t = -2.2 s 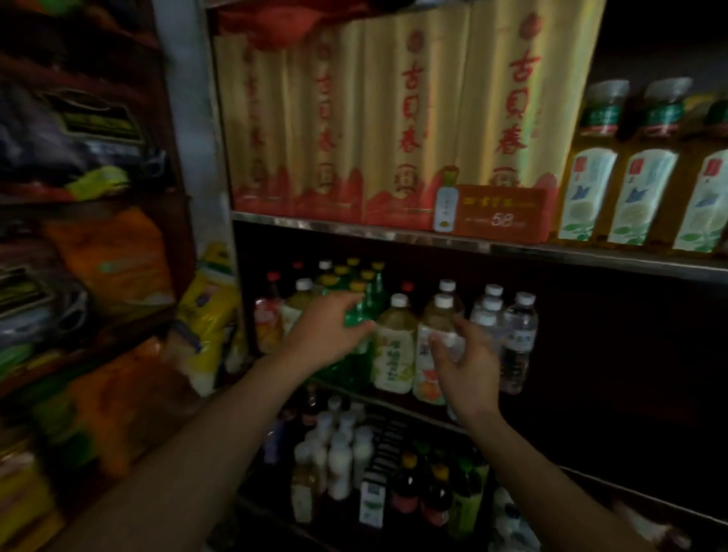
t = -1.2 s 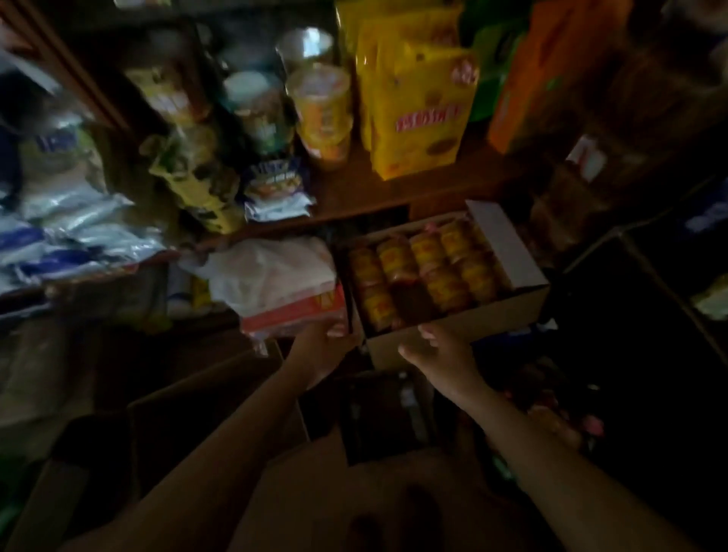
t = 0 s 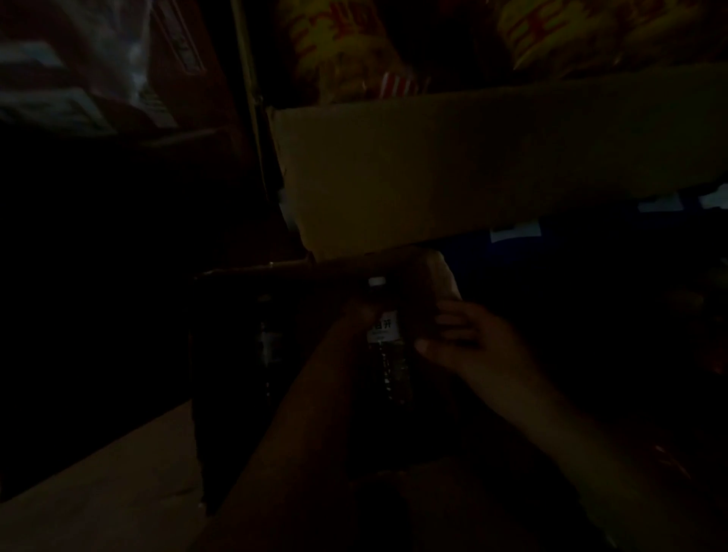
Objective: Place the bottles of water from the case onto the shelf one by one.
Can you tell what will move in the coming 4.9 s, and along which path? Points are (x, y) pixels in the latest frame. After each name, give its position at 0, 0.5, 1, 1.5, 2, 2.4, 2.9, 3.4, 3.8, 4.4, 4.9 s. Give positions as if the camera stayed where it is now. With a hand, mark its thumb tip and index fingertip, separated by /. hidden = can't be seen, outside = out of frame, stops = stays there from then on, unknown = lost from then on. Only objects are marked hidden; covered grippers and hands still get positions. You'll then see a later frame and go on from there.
right hand: (414, 343)/(428, 299) (409, 352)/(417, 332) unknown

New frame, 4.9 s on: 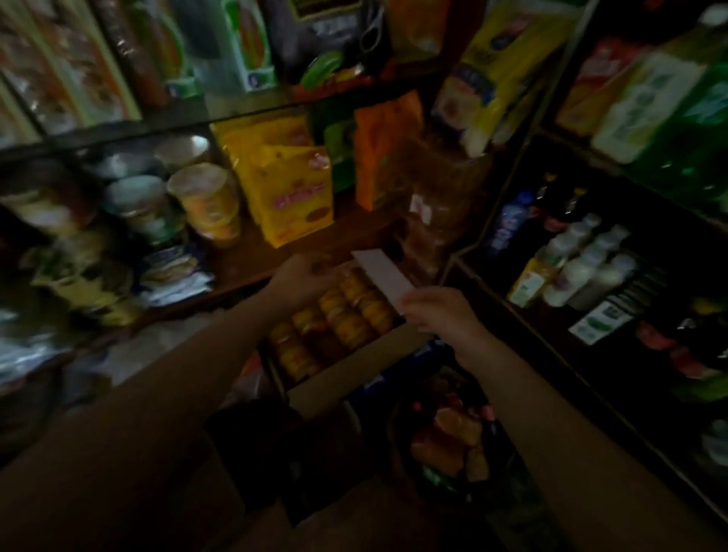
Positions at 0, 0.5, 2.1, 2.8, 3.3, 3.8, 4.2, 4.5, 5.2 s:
clear water bottle with black-lettered white label: hidden (288, 466) (309, 470) (346, 270) (704, 153) outside outside outside outside
left hand: (355, 275)/(342, 279) (286, 439)/(284, 447) (308, 460)/(302, 460) (376, 226)/(365, 231) outside outside outside outside outside
right hand: (394, 300)/(395, 301) (319, 430)/(326, 435) (323, 449)/(332, 439) (367, 332)/(383, 291) (622, 249)/(641, 219) outside outside outside outside

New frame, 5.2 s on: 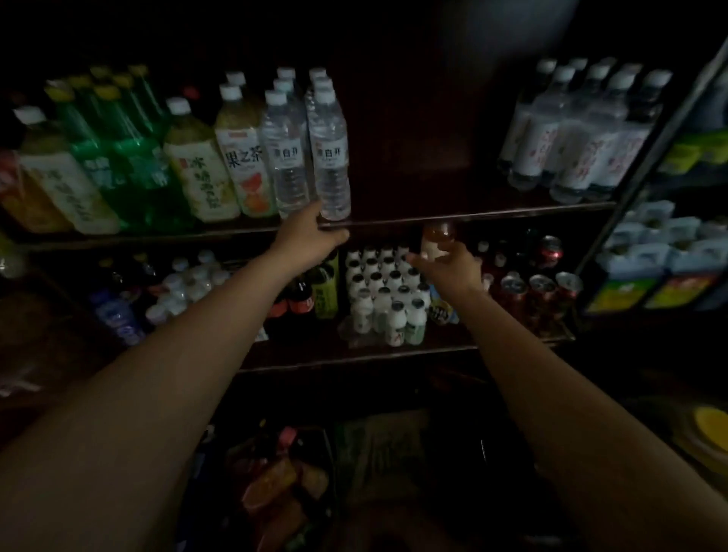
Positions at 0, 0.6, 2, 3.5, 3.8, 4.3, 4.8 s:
clear water bottle with red-lettered white label: hidden hidden outside outside (693, 293) (577, 184) (561, 151)
left hand: (351, 227)/(330, 193) (497, 422)/(472, 390) outside outside outside (623, 155)/(623, 125) (599, 125)/(581, 106)
right hand: (410, 254)/(435, 248) (570, 437)/(578, 429) outside outside (640, 360)/(669, 325) (546, 238)/(564, 219) (543, 196)/(554, 185)

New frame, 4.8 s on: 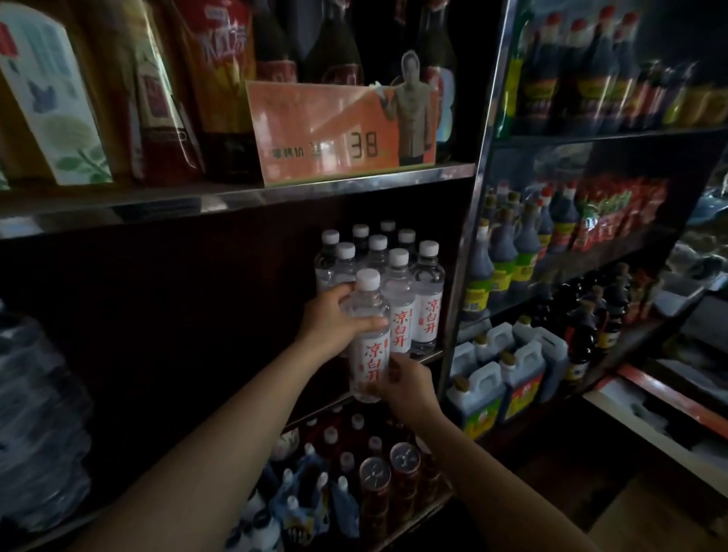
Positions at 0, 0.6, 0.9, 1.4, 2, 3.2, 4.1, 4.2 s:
clear water bottle with red-lettered white label: (367, 337) (365, 318) stops
left hand: (391, 322)/(370, 293) (385, 312)/(350, 288) (369, 324)/(351, 306) (372, 411)/(345, 381) outside outside outside outside
right hand: (365, 388)/(374, 368) (363, 364)/(380, 347) (367, 363)/(390, 358) (422, 441)/(433, 449) outside outside outside outside

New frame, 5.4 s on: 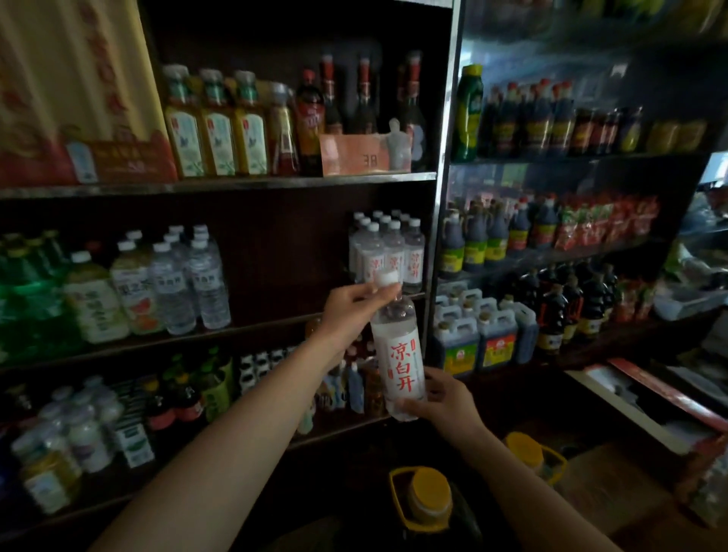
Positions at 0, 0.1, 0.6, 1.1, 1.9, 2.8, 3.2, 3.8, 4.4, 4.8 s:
clear water bottle with red-lettered white label: (398, 347) (385, 326) (349, 279) (348, 267) (341, 251) (339, 244) stops
left hand: (400, 285)/(397, 289) (384, 277)/(384, 274) (352, 269)/(349, 246) (351, 259)/(345, 238) (348, 245)/(338, 228) (318, 282)/(312, 276) (319, 341)/(311, 332) (440, 500)/(432, 485) outside outside
right hand: (396, 407)/(407, 374) (378, 381)/(391, 353) (340, 312)/(349, 300) (343, 291)/(348, 283) (345, 279)/(344, 279) (330, 289)/(342, 287) (352, 340)/(370, 349) (491, 518)/(508, 496) outside outside

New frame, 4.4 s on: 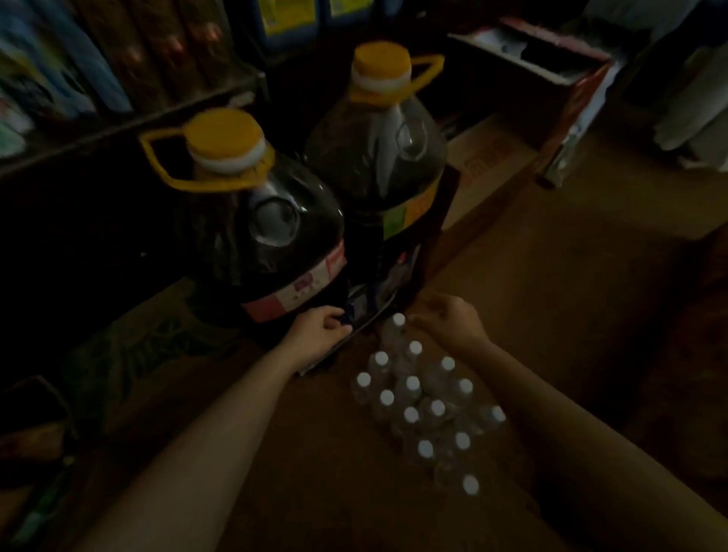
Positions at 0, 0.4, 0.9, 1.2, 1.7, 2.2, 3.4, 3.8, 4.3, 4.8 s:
clear water bottle with red-lettered white label: (395, 336) (396, 334) (389, 332) (387, 290) (325, 47) hidden hidden outside outside outside
left hand: (352, 325)/(344, 310) (402, 333)/(396, 311) (398, 325)/(394, 317) (400, 274)/(393, 264) outside unknown
right hand: (410, 313)/(417, 315) (415, 325)/(420, 326) (418, 325)/(420, 322) (423, 297)/(425, 293) (378, 185)/(381, 131) unknown

